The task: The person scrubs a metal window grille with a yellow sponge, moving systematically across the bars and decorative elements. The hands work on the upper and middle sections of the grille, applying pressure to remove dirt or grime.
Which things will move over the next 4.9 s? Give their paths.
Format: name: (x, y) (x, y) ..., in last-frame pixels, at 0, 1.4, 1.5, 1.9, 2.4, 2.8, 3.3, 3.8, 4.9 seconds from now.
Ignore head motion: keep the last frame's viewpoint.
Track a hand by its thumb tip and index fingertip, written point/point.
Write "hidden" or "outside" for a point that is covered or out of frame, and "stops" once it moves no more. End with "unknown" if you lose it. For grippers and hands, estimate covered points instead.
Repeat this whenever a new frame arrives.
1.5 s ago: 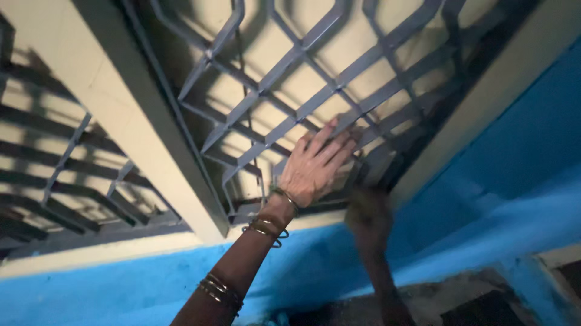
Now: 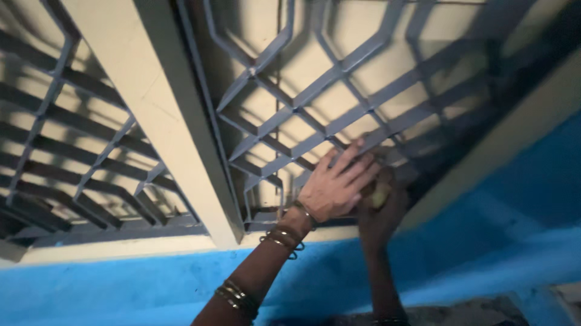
yellow sponge: (378, 192) (348, 183) (348, 183) (350, 187) (353, 180) (340, 224) (329, 228) (390, 193) (386, 187)
left hand: (355, 199)/(377, 164) (326, 190)/(341, 167) (326, 189)/(341, 164) (326, 188)/(339, 165) (327, 190)/(341, 163) (326, 192)/(339, 161) (327, 196)/(341, 163) (348, 207)/(368, 177) (352, 234)/(365, 198)
right hand: (367, 191)/(381, 180) (346, 195)/(351, 174) (346, 198)/(350, 175) (348, 194)/(348, 178) (340, 190)/(344, 174) (332, 222)/(336, 211) (326, 223)/(332, 210) (402, 189)/(416, 178) (383, 199)/(388, 175)

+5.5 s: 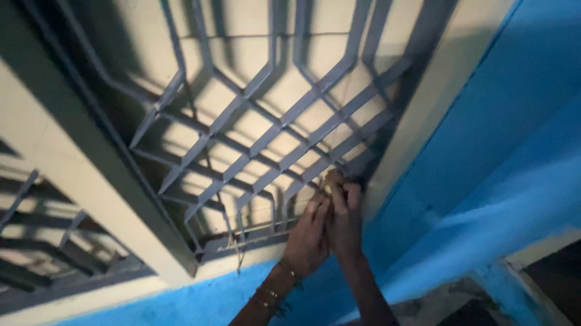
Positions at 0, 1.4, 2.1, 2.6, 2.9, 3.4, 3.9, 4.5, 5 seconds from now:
yellow sponge: (332, 183) (328, 195) (323, 214) (324, 231) (360, 210) (345, 195) (362, 191) (347, 232) (366, 169)
left hand: (327, 229)/(328, 196) (328, 235)/(321, 199) (322, 253)/(315, 213) (321, 267)/(317, 228) (338, 264)/(342, 219) (355, 250)/(338, 207) (368, 230)/(351, 191) (354, 256)/(345, 226) (379, 223)/(375, 180)
right hand: (323, 203)/(331, 182) (325, 207)/(328, 196) (317, 229)/(320, 211) (320, 240)/(319, 226) (354, 216)/(366, 203) (351, 200)/(349, 192) (355, 205)/(362, 193) (341, 235)/(348, 233) (375, 183)/(374, 175)

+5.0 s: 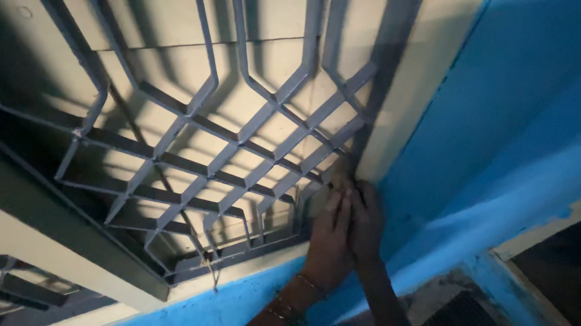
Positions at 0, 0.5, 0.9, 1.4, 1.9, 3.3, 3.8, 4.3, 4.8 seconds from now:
yellow sponge: (342, 177) (350, 192) (343, 203) (334, 244) (326, 205) (312, 196) (321, 193) (321, 236) (323, 222)
left hand: (356, 235)/(349, 192) (355, 231)/(346, 190) (348, 240)/(342, 201) (337, 263)/(336, 233) (332, 240)/(319, 207) (322, 257)/(319, 211) (338, 241)/(331, 207) (326, 267)/(320, 242) (335, 253)/(326, 217)
right hand: (351, 192)/(351, 183) (343, 210)/(347, 192) (344, 219)/(347, 206) (335, 247)/(332, 237) (330, 211)/(322, 211) (301, 221)/(307, 200) (323, 214)/(320, 199) (316, 258)/(311, 243) (310, 237)/(313, 222)

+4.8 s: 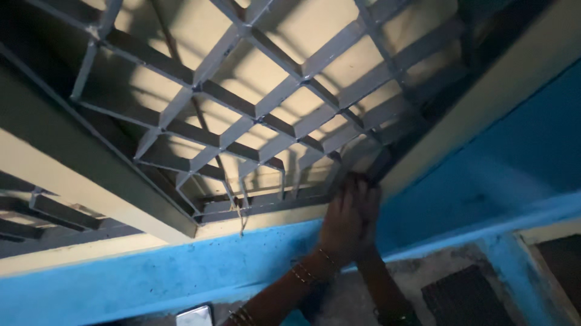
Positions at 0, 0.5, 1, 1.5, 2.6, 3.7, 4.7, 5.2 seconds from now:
yellow sponge: (361, 185) (372, 207) (363, 183) hidden (347, 185) (348, 189) (334, 191) (330, 193)
left hand: (372, 220)/(371, 182) (379, 236)/(382, 206) (375, 222)/(376, 188) (379, 238)/(378, 219) (363, 247)/(348, 198) (361, 232)/(335, 186) (329, 211)/(320, 174) (335, 194)/(328, 172)
right hand: (345, 198)/(350, 183) (354, 221)/(359, 206) (340, 198)/(346, 182) (347, 218)/(352, 201) (337, 208)/(355, 190) (344, 195)/(350, 180) (326, 209)/(335, 187) (327, 213)/(333, 182)

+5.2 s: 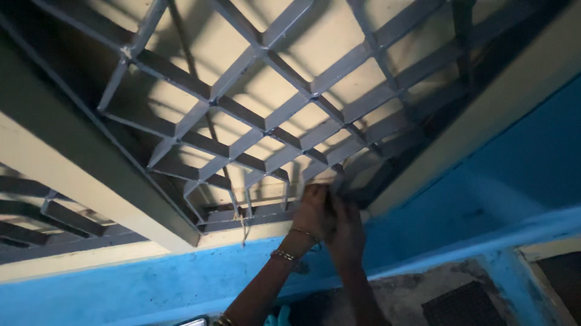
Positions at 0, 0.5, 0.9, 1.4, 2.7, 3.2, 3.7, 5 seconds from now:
yellow sponge: (332, 205) (334, 207) (357, 222) (321, 193) (379, 196) (342, 188) (339, 154) (322, 177)
left hand: (337, 205)/(331, 184) (332, 202)/(330, 195) (327, 217)/(329, 192) (318, 241)/(314, 211) (307, 218)/(320, 182) (323, 200)/(304, 159) (338, 196)/(333, 168) (311, 174)/(321, 162)
right hand: (329, 225)/(336, 193) (327, 230)/(336, 199) (350, 226)/(352, 224) (323, 222)/(320, 193) (373, 204)/(396, 183) (342, 198)/(339, 184) (310, 177)/(320, 144) (326, 163)/(325, 145)

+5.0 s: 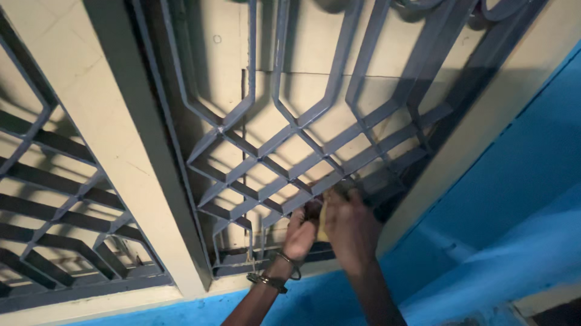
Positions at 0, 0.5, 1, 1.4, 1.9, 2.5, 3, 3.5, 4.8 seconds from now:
yellow sponge: (328, 217) (329, 206) (347, 222) (321, 209) (330, 205) (366, 184) (358, 199) (376, 177) (351, 241)
left hand: (314, 220)/(322, 209) (316, 220)/(326, 210) (327, 216)/(333, 200) (306, 210)/(323, 203) (315, 208)/(325, 199) (352, 225)/(350, 200) (335, 204)/(343, 182) (344, 208)/(349, 187) (340, 247)/(340, 201)
right hand: (330, 206)/(330, 192) (324, 220)/(324, 194) (345, 228)/(361, 197) (321, 205)/(327, 186) (329, 229)/(324, 197) (360, 200)/(369, 169) (365, 230)/(362, 196) (370, 192)/(370, 166) (337, 256)/(341, 230)

